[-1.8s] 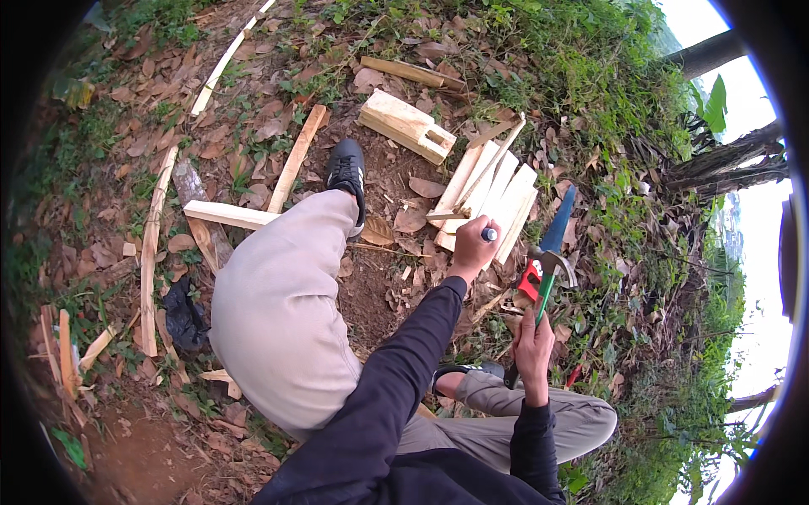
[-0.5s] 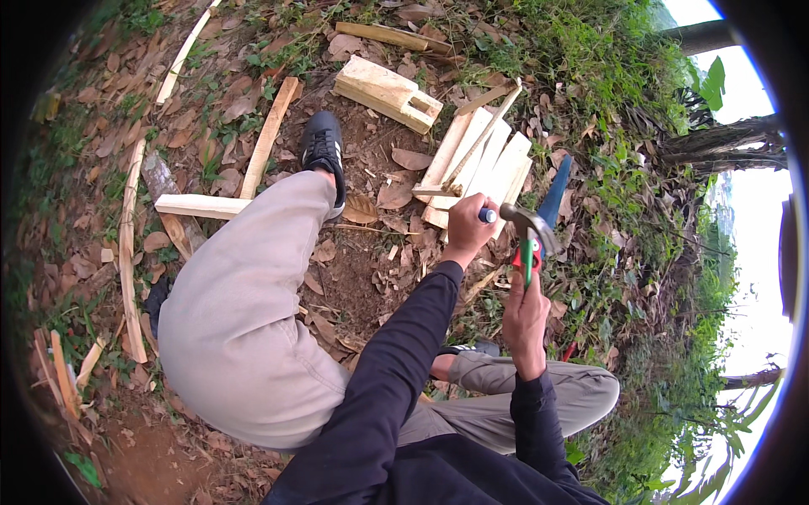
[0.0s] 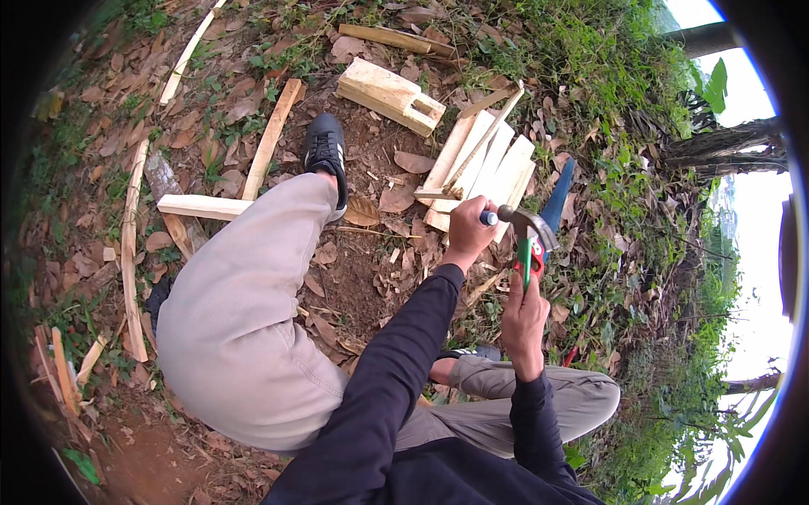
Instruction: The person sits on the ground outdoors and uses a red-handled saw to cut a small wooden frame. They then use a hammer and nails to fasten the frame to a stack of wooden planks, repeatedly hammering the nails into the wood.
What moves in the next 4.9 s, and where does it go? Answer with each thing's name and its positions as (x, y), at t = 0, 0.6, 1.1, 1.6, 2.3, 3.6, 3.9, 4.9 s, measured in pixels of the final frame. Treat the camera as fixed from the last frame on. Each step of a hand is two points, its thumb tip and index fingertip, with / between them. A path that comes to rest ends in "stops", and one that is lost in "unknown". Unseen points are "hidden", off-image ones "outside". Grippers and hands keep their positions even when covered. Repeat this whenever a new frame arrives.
claw hammer with green and black handle: (525, 256) (536, 178) (552, 245) (553, 250) (560, 237) (537, 233) (537, 244) (568, 266)
chisel with blue handle: (483, 217) (495, 188) (488, 213) (498, 200) (494, 213) (483, 204) (487, 184) (492, 222)
left hand: (495, 204)/(487, 211) (505, 186)/(498, 186) (500, 197)/(490, 209) (518, 205)/(510, 201) (504, 201)/(495, 209) (496, 194)/(487, 200) (501, 177)/(493, 183) (509, 208)/(500, 219)
right hand: (515, 271)/(516, 282) (504, 198)/(517, 200) (523, 250)/(526, 263) (524, 259)/(526, 272) (557, 262)/(557, 273) (528, 253)/(529, 264) (525, 265)/(519, 275) (555, 279)/(541, 292)

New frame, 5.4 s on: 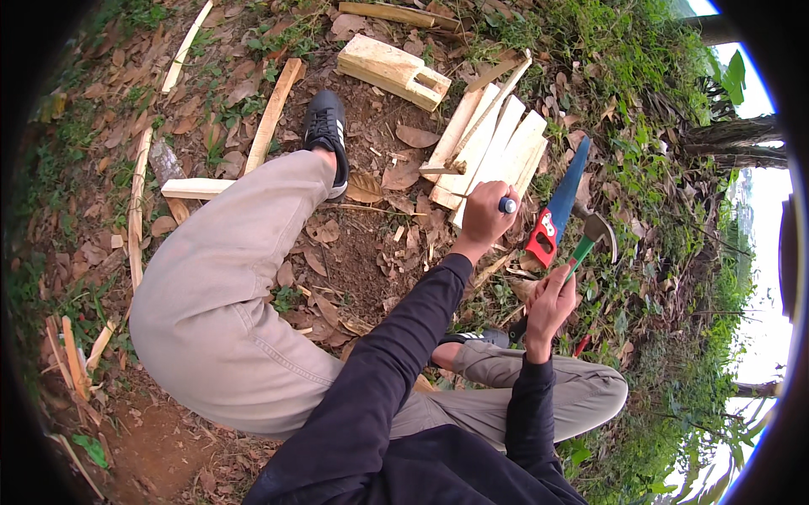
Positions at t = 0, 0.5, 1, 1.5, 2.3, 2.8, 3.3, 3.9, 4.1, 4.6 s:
claw hammer with green and black handle: (580, 252) (580, 252) (562, 248) (605, 256) (550, 231) (566, 224) (571, 248) (573, 264) (581, 263) (584, 265)
chisel with blue handle: (497, 203) (495, 200) (499, 206) (497, 194) (497, 195) (492, 192) (491, 199) (477, 191) (506, 203) (502, 204)
left hand: (514, 187)/(503, 201) (511, 184)/(499, 197) (513, 188)/(502, 200) (508, 178)/(499, 189) (508, 183)/(499, 192) (505, 179)/(497, 188) (503, 184)/(494, 195) (492, 175)/(484, 190) (528, 189)/(515, 201) (521, 188)/(509, 200)
right hand: (565, 265)/(551, 278) (565, 267)/(550, 279) (547, 265)/(541, 274) (573, 264)/(566, 265) (542, 252)/(544, 265) (559, 248)/(558, 259) (557, 266)/(547, 275) (561, 277)/(547, 285) (567, 276)/(551, 288) (570, 279)/(554, 294)

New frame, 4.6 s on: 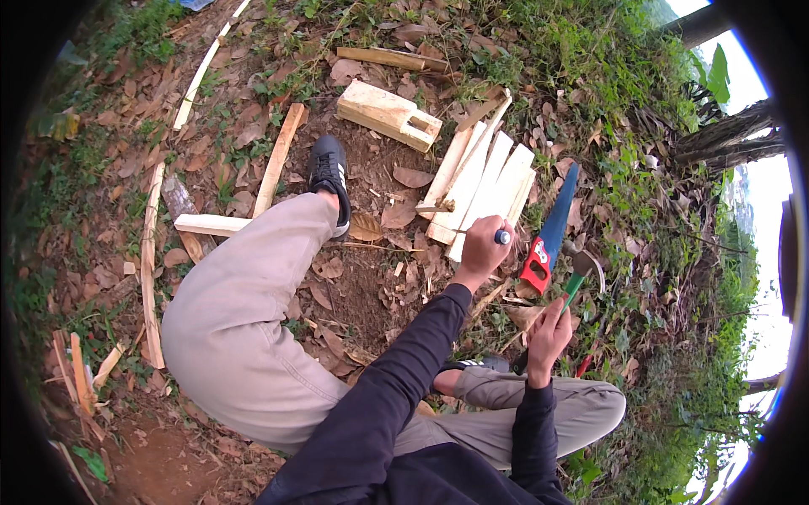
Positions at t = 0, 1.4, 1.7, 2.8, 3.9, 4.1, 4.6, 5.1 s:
claw hammer with green and black handle: (573, 287) (530, 289) (533, 290) (588, 278) (536, 302) (542, 300) (546, 304) (546, 306)
chisel with blue handle: (492, 236) (490, 238) (482, 231) (478, 229) (491, 219) (490, 231) (500, 251) (491, 242)
left hand: (509, 220)/(498, 232) (503, 228)/(493, 236) (496, 218)/(486, 230) (490, 218)/(481, 229) (503, 216)/(495, 224) (501, 220)/(491, 229) (515, 247)/(509, 250) (505, 231)/(498, 238)
right hand: (560, 301)/(546, 317) (520, 306)/(525, 311) (523, 304)/(525, 309) (563, 282)/(559, 289) (529, 314)/(526, 318) (534, 314)/(531, 314) stops

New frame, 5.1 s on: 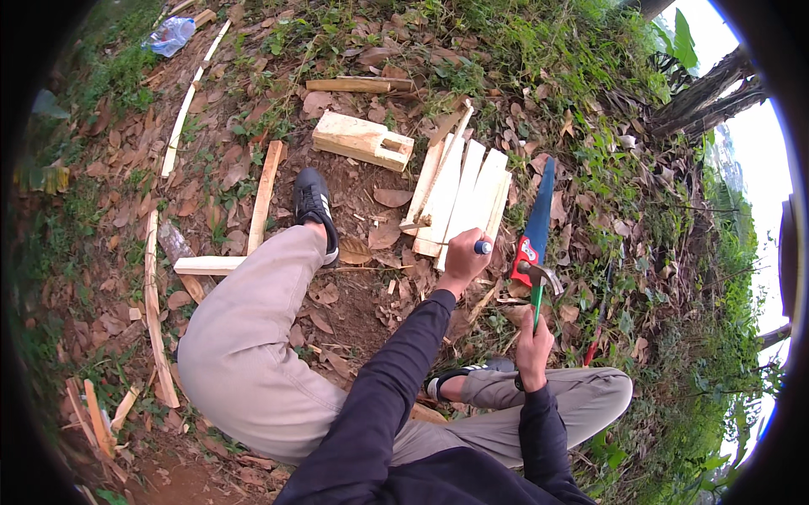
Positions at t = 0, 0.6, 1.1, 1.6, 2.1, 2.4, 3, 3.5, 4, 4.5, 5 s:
claw hammer with green and black handle: (537, 300) (542, 261) (526, 264) (524, 252) (549, 255) (558, 296) (562, 308) (557, 302) (538, 299) (488, 293) (521, 256)
chisel with blue handle: (475, 247) (469, 241) (472, 241) (471, 242) (473, 239) (454, 239) (476, 255) (464, 246) (452, 233) (453, 248) (456, 234)
left hand: (487, 235)/(481, 243) (478, 227)/(471, 237) (481, 226)/(475, 238) (483, 230)/(476, 238) (482, 229)/(477, 236) (463, 222)/(457, 238) (489, 251)/(486, 255) (477, 235)/(471, 243) (463, 220)/(454, 234) (465, 233)/(455, 245) (465, 220)/(460, 232)
right hand: (529, 312)/(527, 312) (535, 284)/(536, 293) (520, 281)/(523, 294) (523, 268)/(526, 279) (541, 272)/(539, 278) (551, 310)/(546, 317) (554, 317)/(543, 332) (550, 314)/(536, 324) (529, 313)/(525, 321) (489, 309)/(494, 300) (524, 276)/(534, 279)

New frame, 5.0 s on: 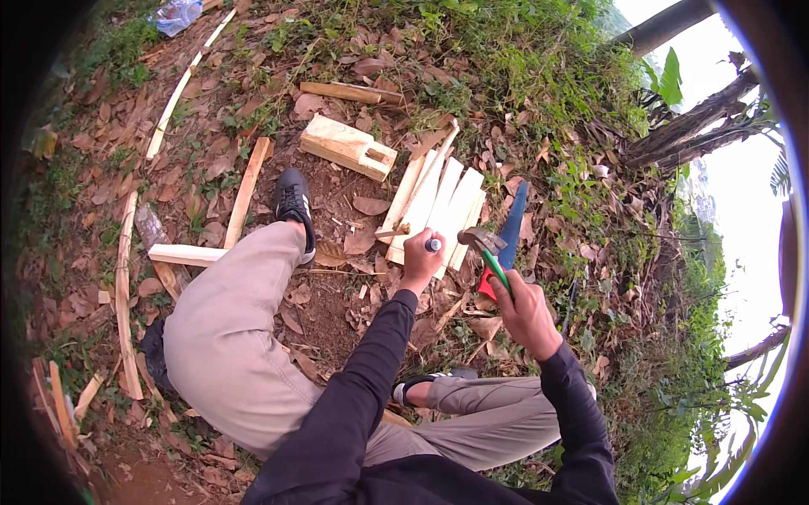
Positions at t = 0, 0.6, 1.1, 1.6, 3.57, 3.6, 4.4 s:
claw hammer with green and black handle: (494, 266) (513, 254) (556, 276) (470, 268) (478, 338) (475, 339) (537, 308)
right hand: (496, 285)/(505, 289) (502, 272)/(499, 285) (515, 272)/(509, 282) (466, 285)/(474, 290) (475, 346)/(471, 349) (474, 348)/(470, 351) (489, 324)/(489, 331)

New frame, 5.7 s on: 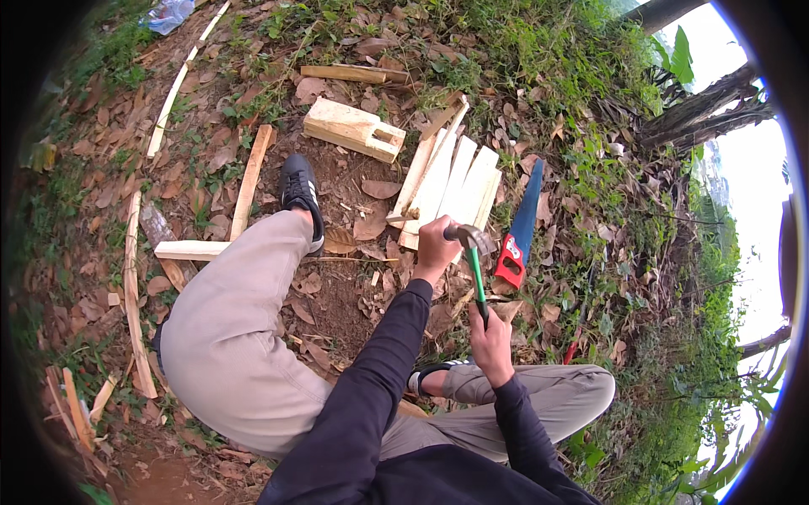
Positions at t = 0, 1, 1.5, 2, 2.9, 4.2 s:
claw hammer with green and black handle: (477, 271) (527, 309) (523, 307) (521, 306) (516, 303) (495, 271)
chisel with blue handle: (446, 234) (415, 228) (451, 246) (443, 240) (441, 244) (433, 235)
left hand: (460, 223)/(452, 231) (433, 216)/(428, 231) (463, 235)/(457, 243) (456, 228)/(448, 237) (455, 230)/(446, 241) (445, 222)/(436, 233)
right hand: (473, 307)/(477, 317) (509, 336)/(499, 355) (505, 335)/(497, 354) (504, 335)/(495, 353) (499, 334)/(492, 353) (488, 311)/(494, 317)

